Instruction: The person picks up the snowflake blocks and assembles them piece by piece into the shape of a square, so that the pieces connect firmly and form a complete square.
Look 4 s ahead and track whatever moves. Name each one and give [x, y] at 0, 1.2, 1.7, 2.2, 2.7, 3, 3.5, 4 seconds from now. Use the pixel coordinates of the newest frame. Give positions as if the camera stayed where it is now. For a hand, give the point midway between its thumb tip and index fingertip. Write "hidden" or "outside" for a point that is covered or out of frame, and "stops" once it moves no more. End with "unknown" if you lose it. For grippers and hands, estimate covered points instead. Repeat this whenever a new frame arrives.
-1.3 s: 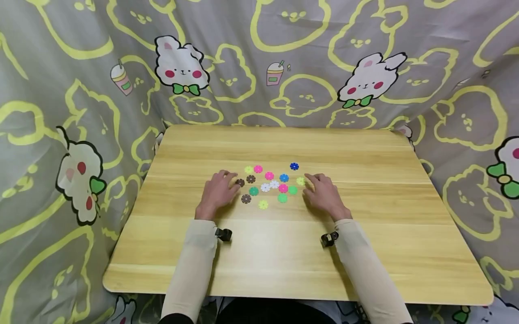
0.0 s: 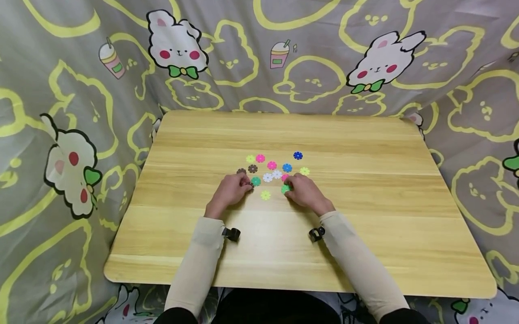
brown snowflake block: [249, 188] [267, 187] [267, 187] [268, 186] [271, 188] [269, 186] [261, 182] [265, 182]
green snowflake block: [285, 189] [279, 183] [279, 183] [278, 182] [279, 186] [277, 184] [269, 180] [273, 181]
left hand: [250, 187] [266, 183] [265, 184] [267, 182] [269, 185] [268, 184] [260, 179] [263, 180]
right hand: [285, 190] [279, 185] [279, 185] [279, 185] [279, 187] [277, 185] [268, 196] [264, 197]

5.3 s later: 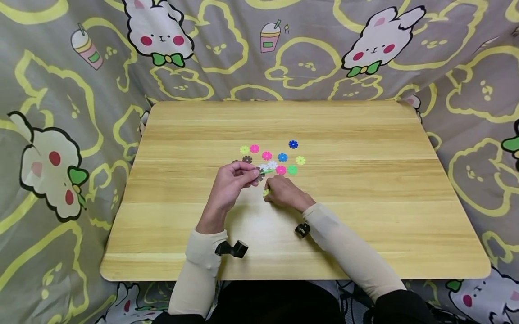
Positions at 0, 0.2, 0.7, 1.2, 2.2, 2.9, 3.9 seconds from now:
brown snowflake block: [259, 175] [259, 174] [253, 172] [254, 173] [258, 176] [262, 190] [252, 189]
green snowflake block: [268, 171] [268, 171] [261, 169] [263, 170] [266, 173] [265, 182] hidden
yellow snowflake block: [266, 192] [268, 186] [273, 169] [277, 167] [273, 167] [269, 172] [252, 167]
right hand: [265, 197] [266, 195] [275, 171] [278, 165] [275, 167] [271, 167] [284, 170]

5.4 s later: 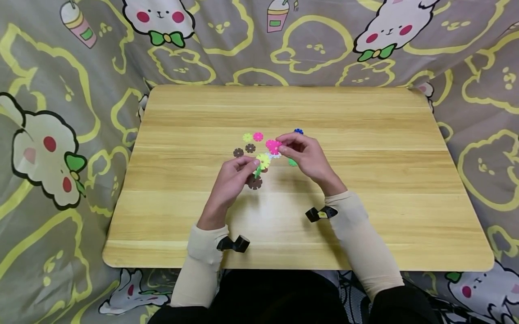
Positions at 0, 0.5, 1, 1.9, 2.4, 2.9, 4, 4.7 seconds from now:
pink snowflake block: [275, 147] [273, 150] [271, 154] [269, 157] [270, 157] [263, 151] [259, 148] [260, 148]
right hand: [278, 144] [275, 147] [273, 151] [271, 154] [272, 154] [281, 145] [292, 160] [293, 160]

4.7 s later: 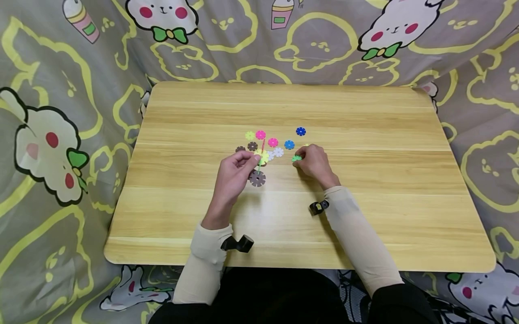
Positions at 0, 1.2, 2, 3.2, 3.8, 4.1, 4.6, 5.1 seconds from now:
yellow snowflake block: [262, 157] [266, 162] [269, 165] [268, 165] [269, 167] [268, 168] [266, 167] [263, 165]
pink snowflake block: [264, 146] [268, 153] [271, 154] [270, 154] [270, 155] [269, 157] [267, 156] [265, 156]
green snowflake block: [297, 159] [285, 143] [276, 140] [275, 142] [275, 144] [273, 146] stops
right hand: [296, 159] [287, 140] [278, 134] [276, 137] [275, 141] [273, 143] [271, 145] [274, 138]

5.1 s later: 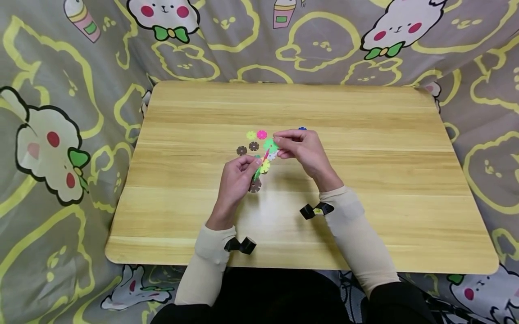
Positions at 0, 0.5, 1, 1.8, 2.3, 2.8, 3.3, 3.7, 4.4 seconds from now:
right hand: [275, 138] [284, 137] [283, 146] [280, 152] [281, 154] [284, 154] [283, 150] [281, 149] [277, 153]

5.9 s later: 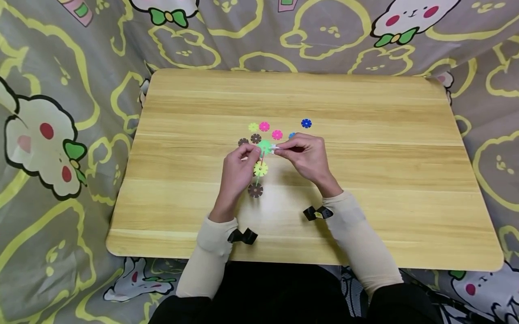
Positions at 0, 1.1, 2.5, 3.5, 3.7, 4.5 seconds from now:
yellow snowflake block: [315, 140] [315, 140] [312, 141] [313, 141] [313, 141] [301, 138]
right hand: [277, 150] [274, 153] [315, 139] [315, 142] [315, 142] [302, 137]

